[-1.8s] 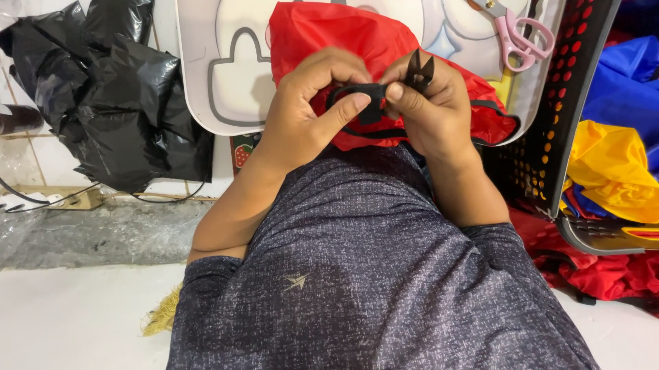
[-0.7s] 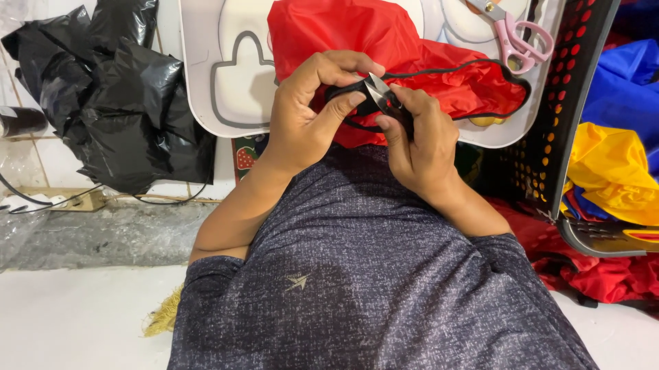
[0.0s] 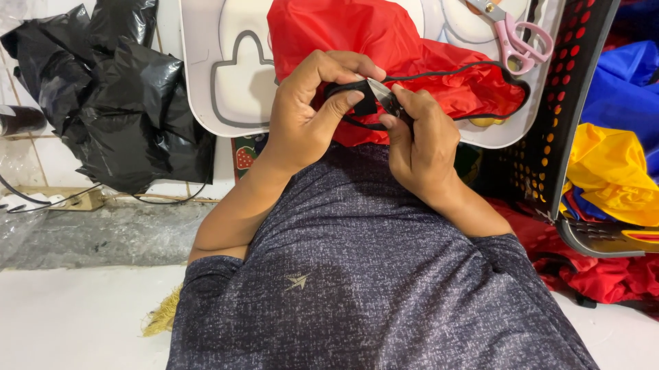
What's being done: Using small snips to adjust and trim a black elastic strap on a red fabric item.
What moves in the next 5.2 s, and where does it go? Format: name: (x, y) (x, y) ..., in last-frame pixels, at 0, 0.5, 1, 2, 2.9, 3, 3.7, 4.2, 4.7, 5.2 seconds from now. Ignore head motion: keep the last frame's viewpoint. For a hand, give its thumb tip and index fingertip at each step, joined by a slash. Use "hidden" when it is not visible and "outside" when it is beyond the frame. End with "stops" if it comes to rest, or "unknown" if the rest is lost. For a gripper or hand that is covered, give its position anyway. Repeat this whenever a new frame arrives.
small black thread snips: (391, 104) (413, 105) (398, 105) (401, 108) (455, 87) (459, 82) (426, 107) (408, 106) (408, 108) (403, 109)
left hand: (361, 89)/(353, 88) (359, 89)/(354, 86) (362, 90)/(361, 86) (366, 95)/(362, 88) (372, 101)/(364, 110) (383, 111)/(370, 100) (374, 94)/(369, 80) (370, 92)/(369, 82) (371, 94)/(371, 85) (375, 95)/(369, 87)
right hand: (389, 115)/(400, 91) (407, 120)/(419, 89) (392, 119)/(408, 92) (394, 119)/(412, 95) (409, 96)/(414, 111) (413, 91)/(428, 115) (426, 121)/(427, 99) (395, 118)/(416, 94) (396, 117)/(417, 96) (390, 116)/(412, 101)

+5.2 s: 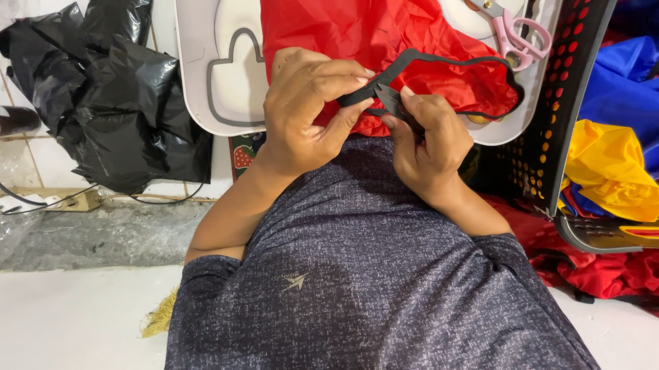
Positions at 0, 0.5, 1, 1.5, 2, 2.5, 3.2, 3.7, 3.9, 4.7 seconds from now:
small black thread snips: (398, 108) (412, 111) (396, 112) (392, 110) (409, 114) (393, 115) (404, 112) (421, 105) (417, 103) (411, 102)
left hand: (370, 95)/(364, 86) (374, 96)/(364, 88) (373, 101)/(364, 87) (375, 105)/(365, 88) (370, 104)/(364, 89) (372, 107)/(364, 89) (367, 104)/(364, 88) (365, 98)/(359, 90) (366, 98)/(358, 90) (375, 99)/(362, 100)
right hand: (386, 115)/(408, 100) (396, 123)/(419, 99) (386, 127)/(403, 101) (383, 123)/(400, 102) (392, 129)/(413, 100) (382, 129)/(400, 105) (390, 125)/(407, 102) (406, 119)/(428, 91) (403, 114)/(425, 89) (402, 114)/(418, 90)

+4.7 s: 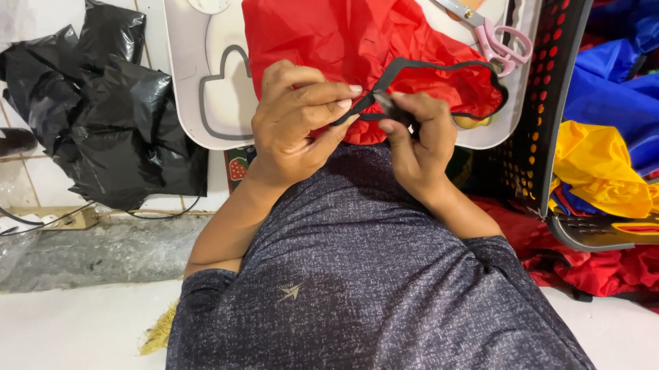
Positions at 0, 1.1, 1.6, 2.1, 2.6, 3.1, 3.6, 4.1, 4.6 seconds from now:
red fabric cover with black elastic trim: (364, 56) (361, 62) (354, 60) (354, 61) (354, 60) (355, 61) (354, 61) (354, 62) (351, 69)
small black thread snips: (396, 111) (422, 81) (397, 115) (390, 116) (407, 110) (395, 115) (405, 111) (404, 111) (406, 93)
left hand: (360, 110)/(348, 111) (355, 116)/(344, 118) (348, 109)/(330, 114) (346, 106)/(335, 119) (346, 108)/(339, 119) (348, 107)/(338, 118) (359, 113)/(338, 110) (357, 114)/(343, 97) (340, 101)/(352, 107)
right hand: (388, 123)/(402, 99) (385, 85)/(386, 86) (387, 128)/(401, 96) (378, 127)/(391, 101) (397, 122)/(412, 96) (387, 125)/(398, 101) (394, 124)/(408, 95) (388, 118)/(407, 83) (378, 97)/(376, 107)

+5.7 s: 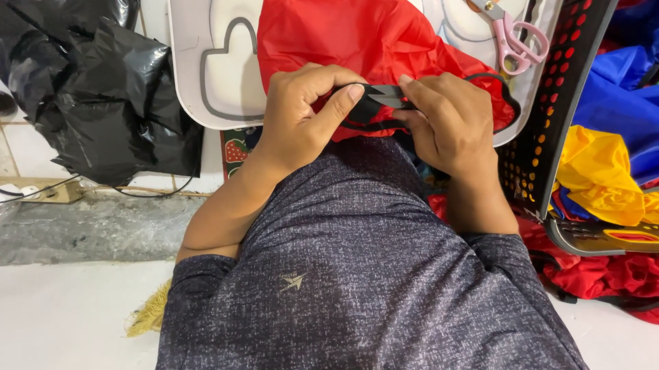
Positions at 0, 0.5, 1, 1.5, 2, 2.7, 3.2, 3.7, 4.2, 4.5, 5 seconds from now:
small black thread snips: (399, 99) (394, 102) (406, 105) (395, 102) (395, 103) (416, 101) (390, 103) (387, 103) (386, 101) (385, 102) (392, 102)
left hand: (361, 88)/(370, 94) (359, 90)/(367, 100) (360, 89)/(368, 100) (361, 90)/(369, 100) (360, 88)/(370, 96) (357, 82)/(366, 99) (354, 84)/(368, 96) (356, 83)/(361, 105) (357, 81)/(347, 114) (358, 81)/(352, 112) (360, 81)/(376, 92)
right hand: (396, 110)/(403, 82) (394, 110)/(402, 85) (403, 112)/(414, 87) (393, 114)/(402, 87) (393, 115)/(403, 86) (405, 111)/(419, 85) (390, 112)/(396, 90) (385, 113)/(395, 88) (385, 110)/(393, 87) (386, 108)/(392, 87) (393, 111)/(401, 87)

